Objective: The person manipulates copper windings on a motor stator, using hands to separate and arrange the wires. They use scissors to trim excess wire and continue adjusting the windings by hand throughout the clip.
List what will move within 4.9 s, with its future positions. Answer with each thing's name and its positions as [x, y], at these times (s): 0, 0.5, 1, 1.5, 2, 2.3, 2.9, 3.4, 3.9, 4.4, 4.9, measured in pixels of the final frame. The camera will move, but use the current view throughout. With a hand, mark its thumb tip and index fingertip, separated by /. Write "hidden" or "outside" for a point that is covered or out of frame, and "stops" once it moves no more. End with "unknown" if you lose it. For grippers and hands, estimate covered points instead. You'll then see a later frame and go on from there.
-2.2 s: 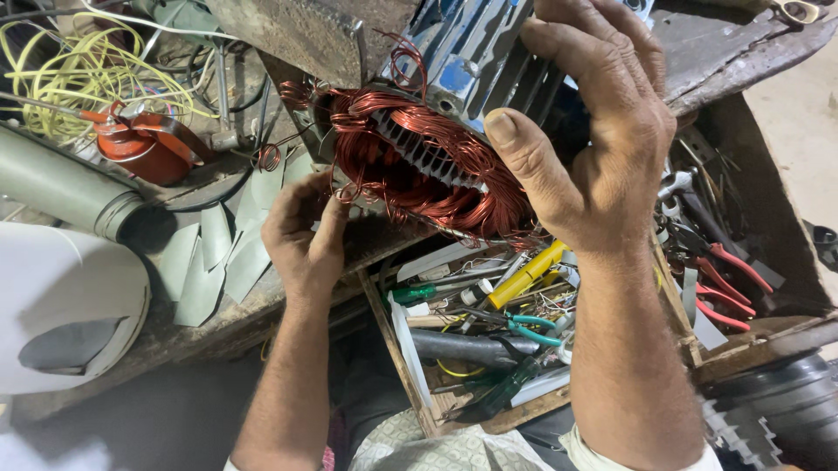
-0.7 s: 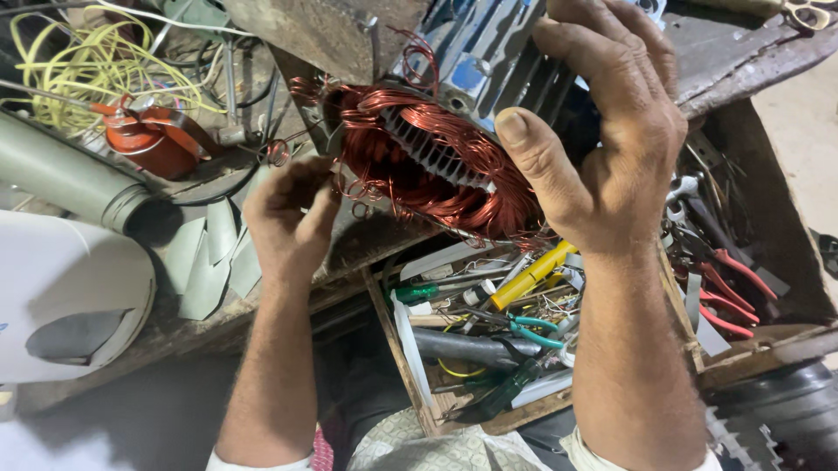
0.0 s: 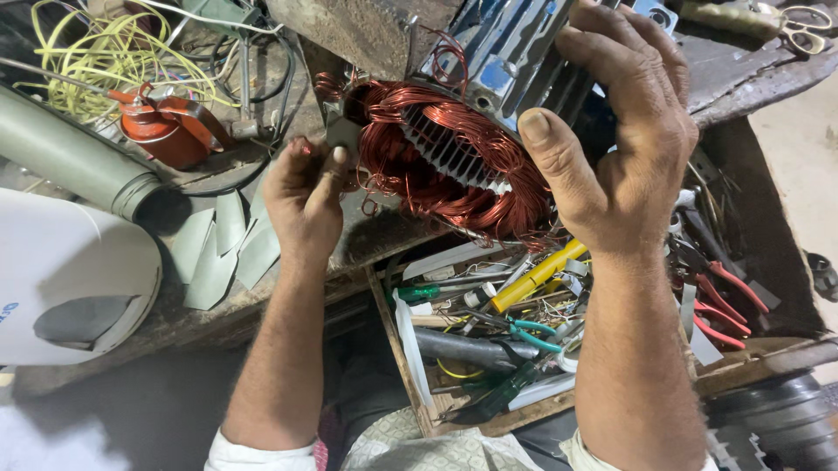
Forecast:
motor stator with copper windings: [495, 107] [489, 106] [493, 109] [490, 110] [496, 97] [494, 99] [501, 99] [501, 99] [504, 103] [512, 103] [511, 107]
grey-green insulation paper piece: [343, 136] [352, 135] [357, 130] [358, 131] [357, 130] [358, 129] [360, 127] [362, 135] hidden hidden hidden
left hand: [337, 154]/[327, 146] [347, 157]/[342, 152] [348, 145]/[343, 146] [354, 139]/[346, 144] [345, 139]/[337, 127] [349, 142]/[345, 127] [352, 133]/[342, 125] [348, 146]/[344, 143] [344, 132]/[343, 129] [349, 135]/[348, 129] [362, 135]/[356, 134]

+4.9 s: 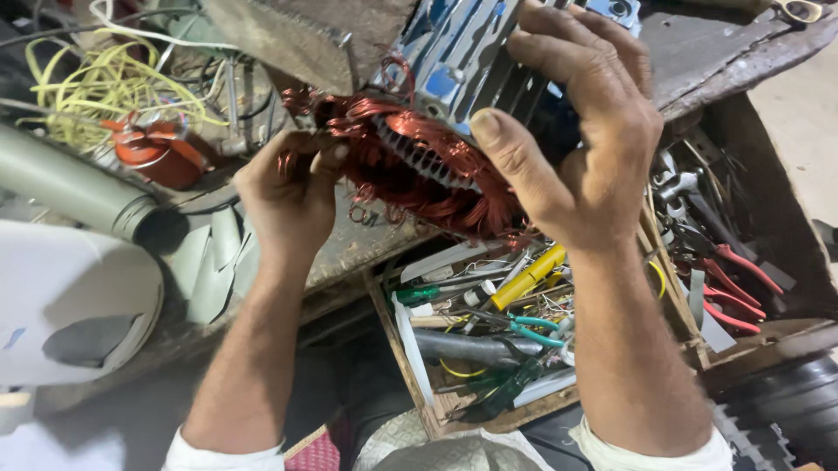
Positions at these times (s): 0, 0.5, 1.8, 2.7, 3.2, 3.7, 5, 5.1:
left hand: [337, 144]/[331, 144] [323, 158]/[331, 151] [340, 151]/[341, 156] [301, 209]/[277, 197] [375, 229]/[381, 201] [376, 233]/[379, 211] [391, 218]/[390, 202] [392, 216]/[391, 199]
right hand: [475, 119]/[519, 40] [479, 116]/[523, 35] [471, 131]/[515, 51] [458, 135]/[508, 53] [472, 136]/[516, 56] [493, 125]/[547, 70] [413, 193]/[388, 153] [417, 193]/[387, 153]

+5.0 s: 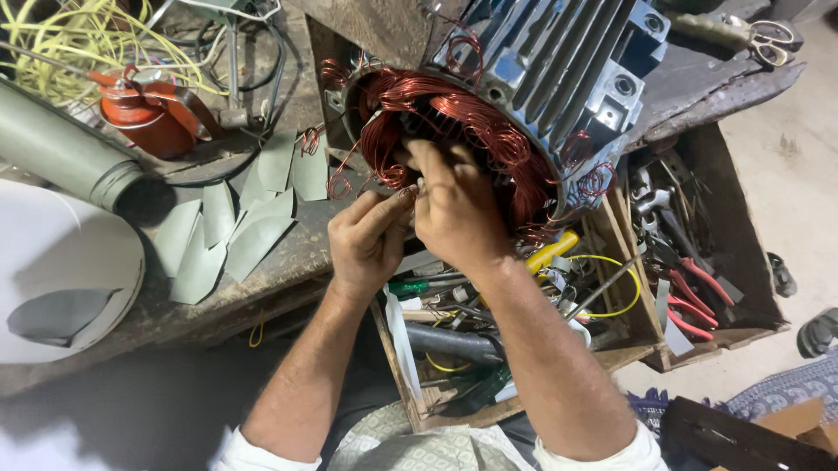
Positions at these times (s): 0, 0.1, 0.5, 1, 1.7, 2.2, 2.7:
grey-green insulation paper piece: [257, 245] [257, 245] [257, 245] [257, 245] [251, 248] [284, 170] [254, 147]
left hand: [408, 205]/[411, 188] [407, 204]/[411, 186] [373, 237]/[372, 207] [254, 237]/[209, 201] [269, 235]/[245, 195] [284, 179]/[271, 169] [236, 144]/[228, 136]
right hand: [429, 183]/[410, 140] [433, 183]/[408, 140] [403, 205]/[402, 155] [386, 228]/[398, 184] [376, 304]/[379, 286] [413, 304]/[419, 295] [520, 245]/[538, 236]

